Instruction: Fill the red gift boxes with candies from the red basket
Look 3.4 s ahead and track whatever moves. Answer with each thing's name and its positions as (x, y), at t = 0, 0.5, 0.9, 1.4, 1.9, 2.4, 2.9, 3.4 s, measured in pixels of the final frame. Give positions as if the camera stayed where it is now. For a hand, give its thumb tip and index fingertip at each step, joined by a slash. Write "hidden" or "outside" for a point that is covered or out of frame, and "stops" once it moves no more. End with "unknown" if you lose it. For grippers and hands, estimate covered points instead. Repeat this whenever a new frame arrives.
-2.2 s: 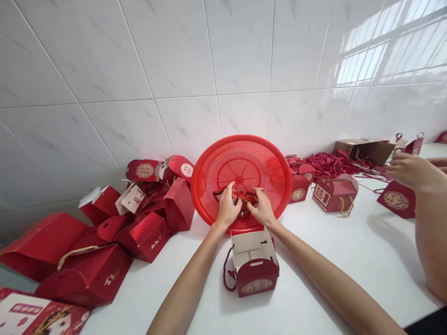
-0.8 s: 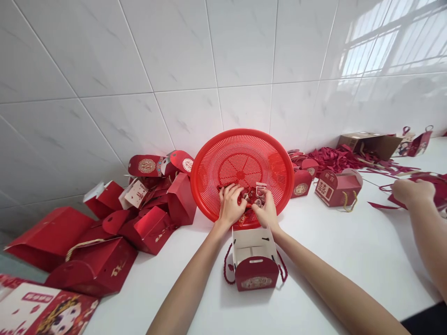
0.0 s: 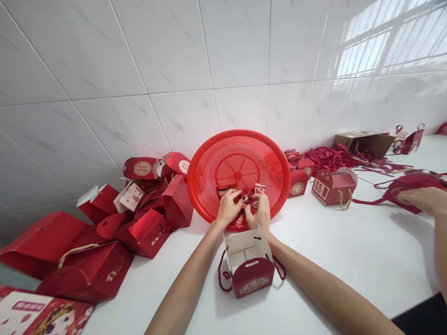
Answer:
red plastic basket: (239, 180) (238, 179) (241, 178) (238, 179) (236, 180) (226, 182) (229, 184) (232, 182)
bunch of red wrapped candies: hidden (256, 201) (259, 198) (257, 203) (260, 203) (261, 214) (275, 212) (272, 210)
left hand: (240, 198)/(245, 192) (235, 192)/(237, 189) (229, 195)/(237, 190) (237, 202)/(240, 200) (238, 203)/(237, 191) (233, 200)/(233, 195) (234, 201)/(236, 198) (234, 201)/(230, 190)
right hand: (249, 205)/(250, 198) (249, 204)/(254, 191) (254, 195)/(255, 196) (253, 200)/(254, 200) (254, 200)/(257, 200) (252, 210)/(256, 210) (265, 208)/(267, 210) (263, 207)/(265, 210)

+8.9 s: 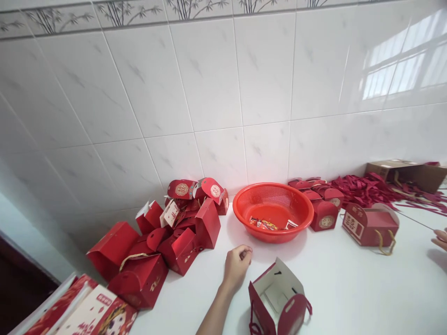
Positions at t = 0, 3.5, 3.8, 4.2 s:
bunch of red wrapped candies: hidden hidden (337, 272) (299, 205)
left hand: (251, 252)/(254, 254) (256, 260)/(258, 262) (256, 250)/(256, 248) (276, 285)/(278, 287)

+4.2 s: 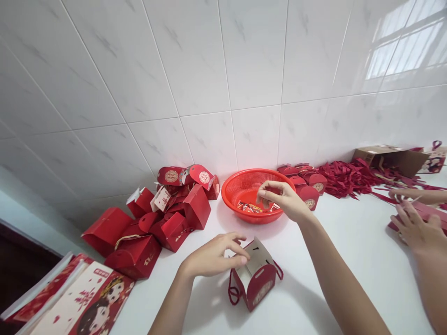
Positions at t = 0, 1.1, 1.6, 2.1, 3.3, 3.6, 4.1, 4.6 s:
red plastic basket: (257, 195) (258, 193) (258, 193) (257, 193) (249, 179) (241, 179) (245, 178) (251, 174)
open red gift box with red cord handles: (254, 274) (256, 245) (256, 245) (256, 245) (247, 248) stops
bunch of red wrapped candies: (274, 193) (296, 203) (287, 226) (286, 223) (271, 222) stops
left hand: (247, 260)/(250, 261) (251, 213)/(253, 207) (249, 217)/(249, 214) (247, 198)/(248, 193) (220, 192)/(220, 190) (217, 194)/(215, 193) (235, 203)/(235, 204) (239, 199)/(234, 201)
right hand: (258, 192)/(262, 199) (289, 188)/(290, 192) (286, 211)/(288, 216) (286, 206)/(286, 214) (260, 216)/(262, 216) (259, 221)/(261, 219) (260, 221)/(261, 220) (263, 221)/(264, 219)

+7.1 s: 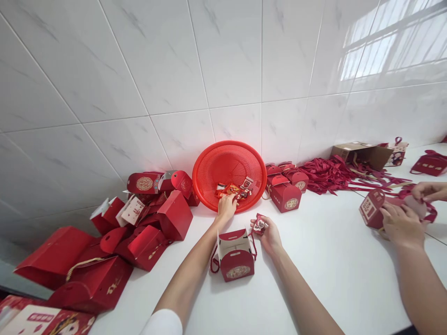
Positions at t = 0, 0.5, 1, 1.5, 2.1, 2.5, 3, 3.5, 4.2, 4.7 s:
dark red and white wrapped candy: hidden (230, 200) (249, 223) (251, 221) hidden hidden hidden hidden hidden hidden
orange-red wrapped candy: hidden hidden hidden hidden (239, 208) (254, 218) (250, 221) stops
left hand: (235, 200)/(238, 197) (236, 202)/(235, 202) (248, 221)/(249, 220) (249, 222)/(246, 222) (239, 211)/(239, 201) (252, 220)/(251, 211) (230, 199)/(231, 197) (231, 198)/(238, 190) (228, 197)/(232, 193) (221, 198)/(227, 193)
right hand: (259, 216)/(257, 217) (258, 216)/(257, 217) (254, 219)/(256, 217) stops

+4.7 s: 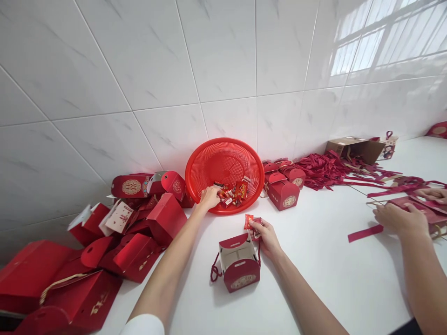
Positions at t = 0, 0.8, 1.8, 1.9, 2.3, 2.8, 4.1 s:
left hand: (216, 198)/(222, 192) (217, 198)/(221, 194) (219, 202)/(223, 192) (218, 203)/(224, 191) (220, 202)/(224, 193) (216, 193)/(218, 184) (231, 246)/(233, 251)

